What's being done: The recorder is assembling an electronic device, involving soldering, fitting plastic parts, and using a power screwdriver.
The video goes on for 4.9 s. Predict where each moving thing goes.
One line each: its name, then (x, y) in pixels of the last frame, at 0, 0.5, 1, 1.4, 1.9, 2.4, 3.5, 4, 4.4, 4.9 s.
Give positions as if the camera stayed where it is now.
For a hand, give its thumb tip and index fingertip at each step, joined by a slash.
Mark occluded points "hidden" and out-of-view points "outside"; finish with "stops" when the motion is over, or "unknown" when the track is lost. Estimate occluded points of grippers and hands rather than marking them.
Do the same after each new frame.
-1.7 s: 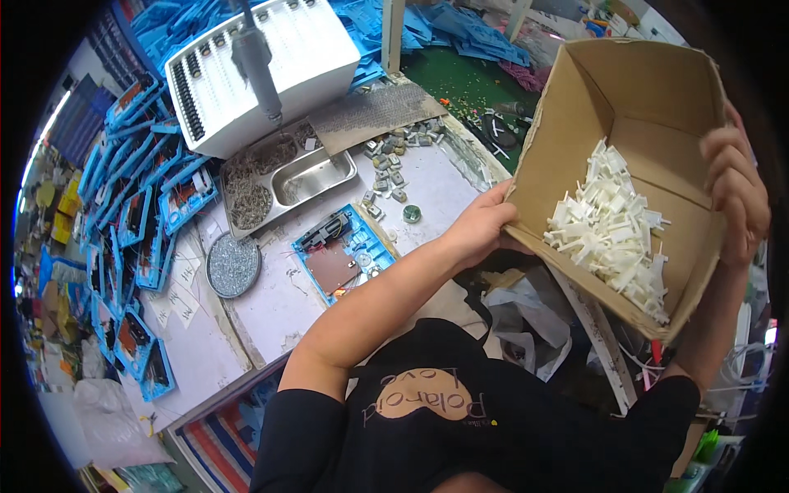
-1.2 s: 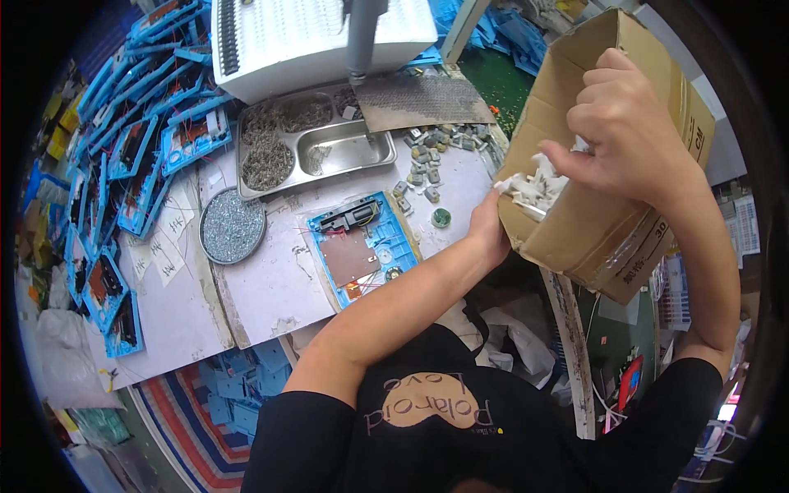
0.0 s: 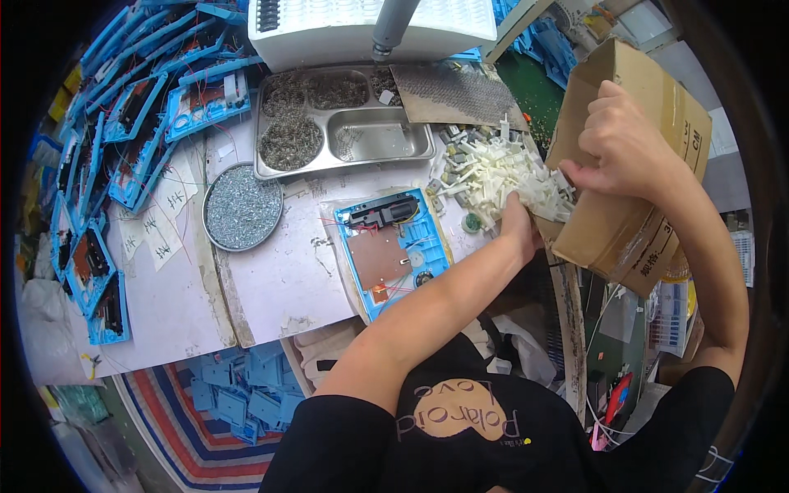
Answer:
cardboard box: (629, 170) (645, 159) (641, 153) (647, 151) (660, 159) (678, 307) (653, 344) stops
pile of white plastic parts: (505, 177) (506, 175) (506, 173) (501, 175) (498, 174) (487, 169) (491, 163) (496, 178) stops
left hand: (518, 189)/(545, 190) (520, 189)/(541, 196) (519, 184)/(545, 195) (512, 181)/(539, 188) (509, 182)/(534, 193) (488, 179)/(512, 196) (497, 181)/(497, 200) (507, 203)/(501, 217) (512, 211)/(496, 222) (506, 222)/(509, 230)
right hand: (573, 161)/(604, 156) (582, 166)/(607, 153) (587, 166)/(611, 153) (612, 164)/(642, 155) (620, 170)/(649, 162) unknown

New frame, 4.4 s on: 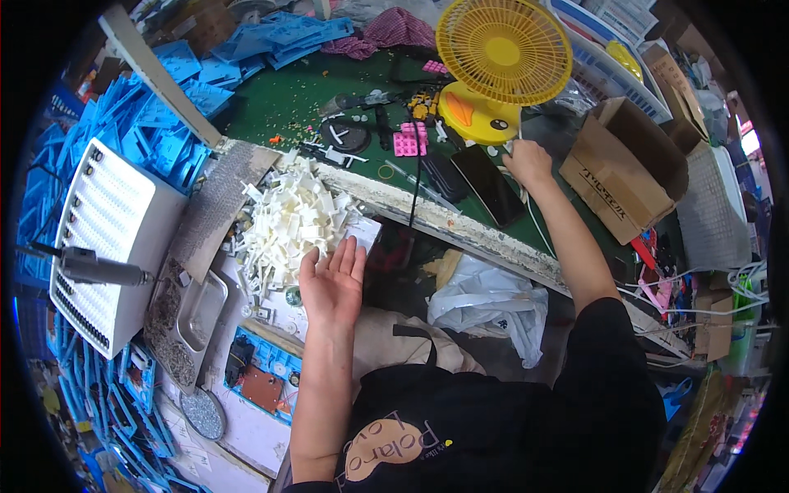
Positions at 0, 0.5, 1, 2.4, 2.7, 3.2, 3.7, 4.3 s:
white plastic lever piece: (508, 150) hidden hidden (477, 110) (331, 164) (329, 202) (328, 250) (267, 359)
left hand: (315, 248)/(338, 248) (329, 254)/(344, 250) (341, 247)/(352, 241) (337, 251)/(350, 244) (335, 250)/(346, 246) (330, 258)/(341, 252) (326, 284)/(347, 269) (257, 370)/(274, 376)
right hand: (512, 155)/(515, 156) (513, 156)/(522, 151) (525, 151)/(528, 151) (458, 120)/(462, 112) (327, 175)/(338, 167) (263, 225)/(260, 208) (318, 265)/(307, 253) (281, 357)/(255, 355)

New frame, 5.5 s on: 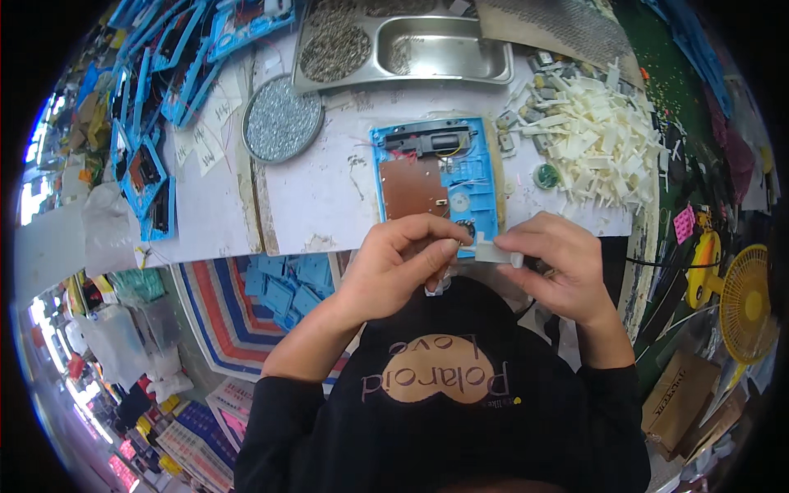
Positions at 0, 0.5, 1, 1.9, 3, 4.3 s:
white plastic lever piece: (493, 253) (513, 257) (532, 202) (469, 199) hidden (478, 200)
small metal motor: hidden hidden hidden hidden (499, 140) (563, 183)
left hand: (451, 246)/(465, 241) (461, 226)/(462, 217) (463, 188)/(464, 180) (437, 191)/(437, 185) (484, 168)/(474, 153) (555, 12)/(545, 8)
right hand: (506, 270)/(503, 240) (520, 274)/(514, 236) (536, 225)/(540, 196) (492, 217)/(486, 195) (513, 151)/(508, 125) (568, 198)/(565, 168)

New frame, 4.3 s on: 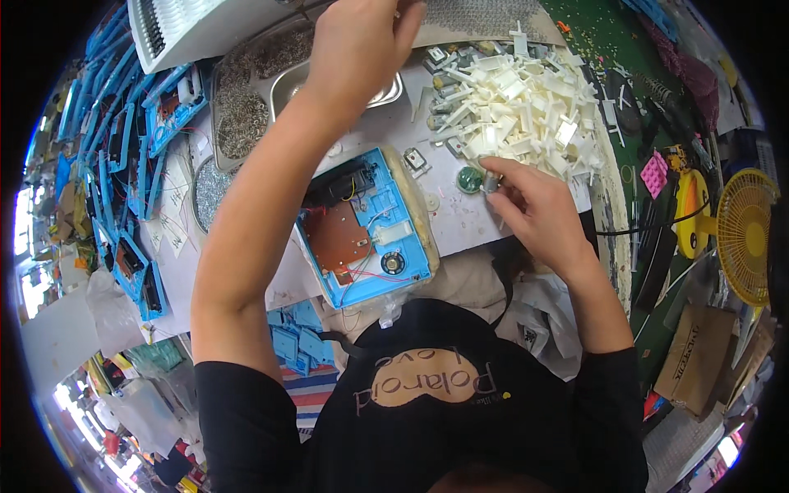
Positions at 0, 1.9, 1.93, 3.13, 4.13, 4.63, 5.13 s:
small metal motor: (491, 182) (405, 275) (405, 275) (421, 167) (386, 202) stops
left hand: (416, 6)/(408, 7) (393, 281)/(382, 266) (393, 283)/(384, 267) (386, 238)/(389, 223) (363, 219)/(362, 208) (367, 213)/(361, 209) (378, 209)/(375, 199)
right hand: (501, 197)/(488, 166) (423, 284)/(404, 262) (424, 285)/(404, 265) (437, 179)/(433, 153) (428, 215)/(419, 189) (684, 122)/(685, 122) (594, 224)/(596, 204)

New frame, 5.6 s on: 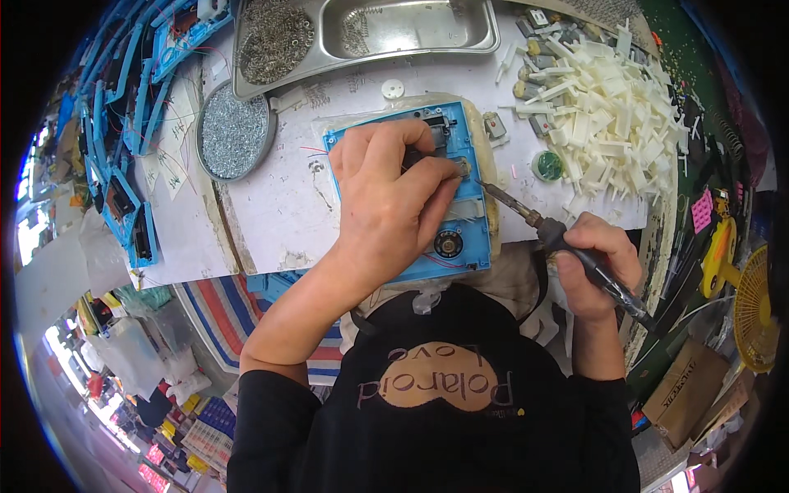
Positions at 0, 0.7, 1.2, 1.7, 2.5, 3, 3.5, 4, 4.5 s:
black soldering iron: (567, 250) (560, 243) (571, 251) (575, 247) (562, 239) (559, 236) (558, 231) (565, 233) (579, 236)
left hand: (446, 186)/(448, 174) (445, 185)/(445, 174) (444, 186)/(450, 174) (437, 187)/(451, 171) (435, 176)/(451, 164) (438, 174)/(456, 165) (438, 176)/(454, 164) (437, 177)/(453, 166) (414, 167)/(410, 126)
right hand: (553, 254)/(568, 234) (544, 249)/(559, 231) (552, 261)/(572, 242) (556, 258)/(577, 239) (544, 243)/(564, 225) (539, 242)/(557, 223) (541, 236)/(559, 216) (545, 237)/(567, 216) (566, 241)/(589, 221)

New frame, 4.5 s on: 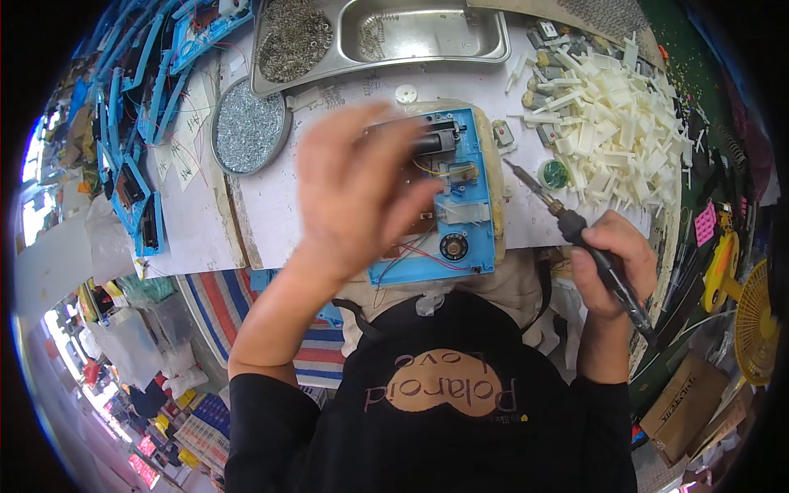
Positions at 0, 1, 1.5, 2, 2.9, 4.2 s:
black soldering iron: (582, 242) (567, 228) (469, 124) (460, 126) (510, 238) (515, 232)
left hand: (425, 169)/(423, 128) (405, 184)/(399, 175) (413, 174)/(407, 163) (412, 176)/(407, 165) (406, 175)/(399, 173) (408, 173)/(397, 173)
right hand: (569, 246)/(592, 227) (553, 236)/(575, 207) (446, 173)/(444, 95) (442, 166)/(434, 106) (499, 243)/(503, 223) (504, 236)/(507, 219)

